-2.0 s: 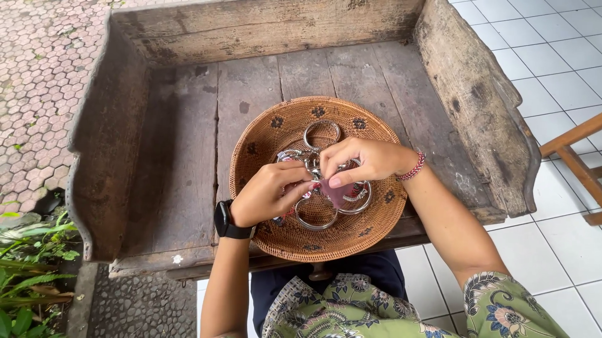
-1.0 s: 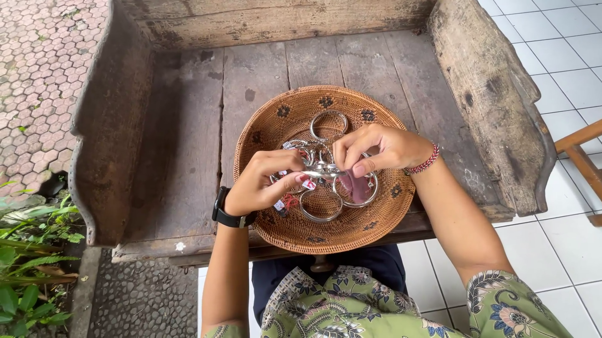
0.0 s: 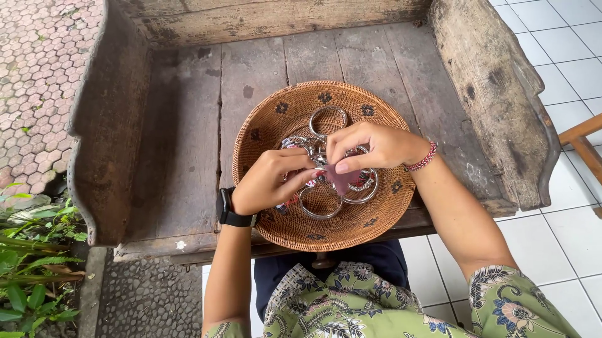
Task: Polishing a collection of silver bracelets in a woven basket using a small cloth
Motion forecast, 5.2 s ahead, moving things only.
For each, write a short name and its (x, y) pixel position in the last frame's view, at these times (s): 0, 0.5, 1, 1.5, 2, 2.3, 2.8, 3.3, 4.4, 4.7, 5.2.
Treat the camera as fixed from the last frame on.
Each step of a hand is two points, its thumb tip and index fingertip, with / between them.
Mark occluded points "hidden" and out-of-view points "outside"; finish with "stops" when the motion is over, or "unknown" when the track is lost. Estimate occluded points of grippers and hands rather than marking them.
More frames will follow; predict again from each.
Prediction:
small mauve polishing cloth: (342, 177) (342, 175) (344, 175) (351, 178) (350, 177) (347, 178) (341, 175) (350, 175) (356, 180) (339, 177) (339, 179)

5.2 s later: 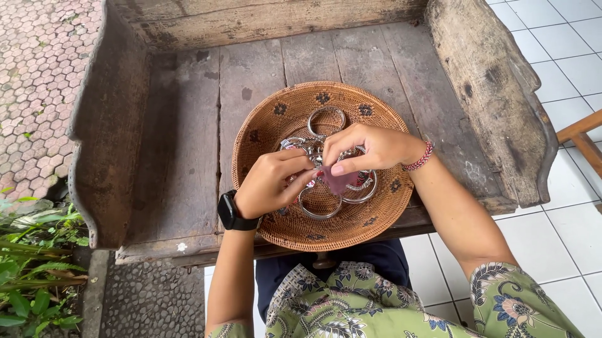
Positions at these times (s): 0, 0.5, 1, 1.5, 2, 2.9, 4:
small mauve polishing cloth: (339, 179) (345, 177) (346, 176) (351, 178) (352, 177) (336, 174) (343, 181)
right hand: (334, 171)/(326, 177) (338, 168)/(332, 175) (340, 169)/(335, 177) (346, 168)/(339, 178) (348, 166)/(342, 175) (330, 167)/(326, 173) (338, 172)/(333, 179)

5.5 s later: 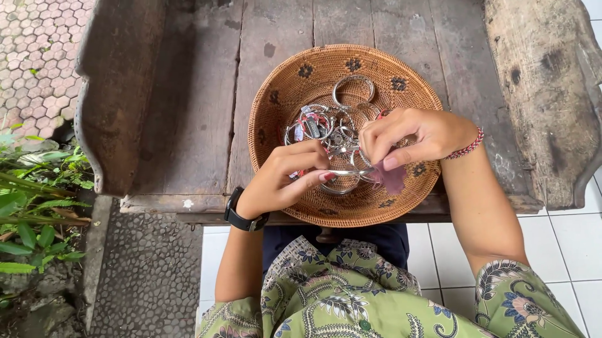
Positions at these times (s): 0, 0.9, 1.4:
small mauve polishing cloth: (388, 176) (349, 158) (325, 156)
smooth silver bangle with tag: (346, 174) (327, 153) (305, 152)
left hand: (332, 171)/(328, 180) (320, 157)/(317, 166) (299, 153)/(297, 166)
right hand: (376, 166)/(375, 178) (338, 145)/(336, 157) (314, 140)/(316, 152)

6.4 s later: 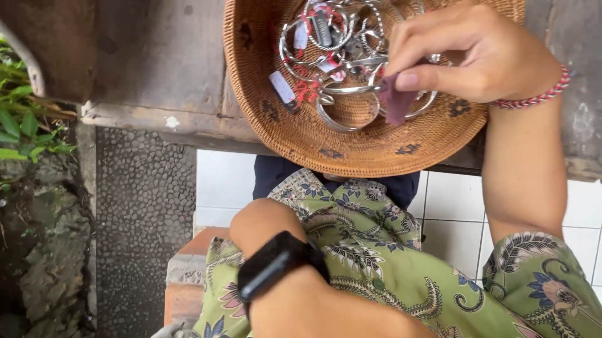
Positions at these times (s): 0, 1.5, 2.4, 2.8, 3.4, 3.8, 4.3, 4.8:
small mauve polishing cloth: (398, 97) (393, 112) (409, 90) (414, 61) (429, 64) (406, 64) (432, 69) (406, 79)
smooth silver bangle with tag: (352, 90) (364, 109) (370, 79) (384, 32) (383, 37) (375, 45) (379, 37) (371, 56)
right hand: (400, 81)/(387, 83) (377, 104)/(374, 118) (397, 75)/(386, 94) (413, 35)/(404, 51) (433, 37)/(421, 60) (404, 37)/(395, 54) (429, 37)/(418, 57) (405, 53)/(401, 70)

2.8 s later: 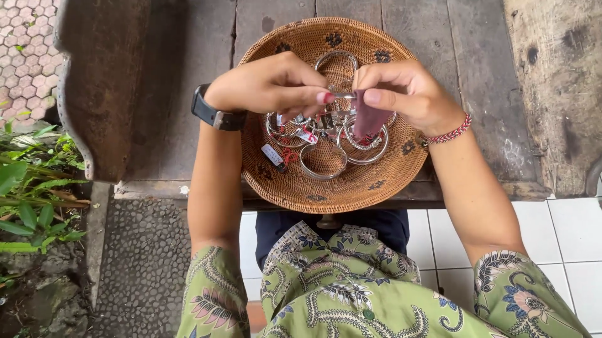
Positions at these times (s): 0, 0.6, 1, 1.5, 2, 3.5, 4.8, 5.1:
small mauve polishing cloth: (370, 114) (377, 115) (365, 116) (381, 118) (365, 126) (355, 109) (349, 126) (345, 117)
smooth silver bangle with tag: (343, 97) (341, 100) (339, 105) (339, 100) (337, 112) (324, 70) (323, 98) (323, 109)
left hand: (328, 101)/(305, 119) (320, 108)/(320, 126) (326, 117)/(335, 132) (314, 115)/(325, 132) (320, 120)/(327, 135) (300, 64)/(307, 91) (313, 91)/(314, 116) (316, 115)/(319, 132)
right hand: (364, 97)/(363, 108) (375, 97)/(373, 113) (359, 98)/(357, 110) (373, 98)/(371, 111) (360, 109)/(362, 120) (366, 115)/(356, 46) (350, 140)/(330, 85) (342, 116)/(339, 101)

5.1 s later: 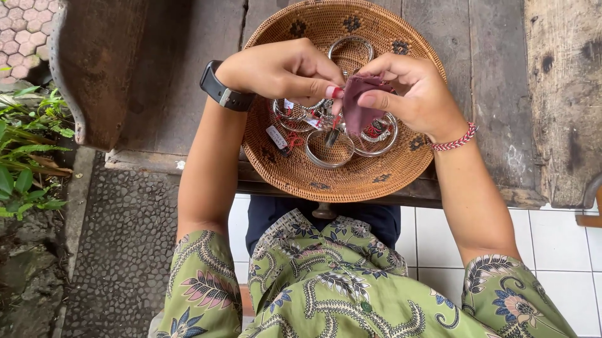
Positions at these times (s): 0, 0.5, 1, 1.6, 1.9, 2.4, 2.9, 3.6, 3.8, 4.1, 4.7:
small mauve polishing cloth: (362, 103) (387, 83) (367, 102) (363, 100) (386, 94) (373, 111) (390, 108) (395, 99) (381, 96) (392, 99) (389, 110)
smooth silver bangle with tag: (341, 92) (356, 62) (342, 94) (344, 98) (353, 87) (347, 101) (353, 86) (357, 93) (350, 101) (352, 100) (351, 106)
left hand: (336, 96)/(335, 115) (338, 78)/(334, 106) (335, 107)/(330, 126) (337, 100)/(336, 124) (339, 93)/(352, 112) (339, 102)/(353, 119) (337, 93)/(342, 112) (339, 98)/(341, 116) (337, 106)/(341, 123) stops
right hand: (360, 101)/(357, 86) (399, 64)/(399, 60) (367, 98)/(366, 84) (358, 99)/(359, 84) (380, 80)/(377, 79) (365, 99)/(367, 103) (381, 87)/(373, 92) (382, 80)/(371, 86) (374, 82)/(364, 92) (383, 83)/(371, 94) (376, 98)/(362, 105)

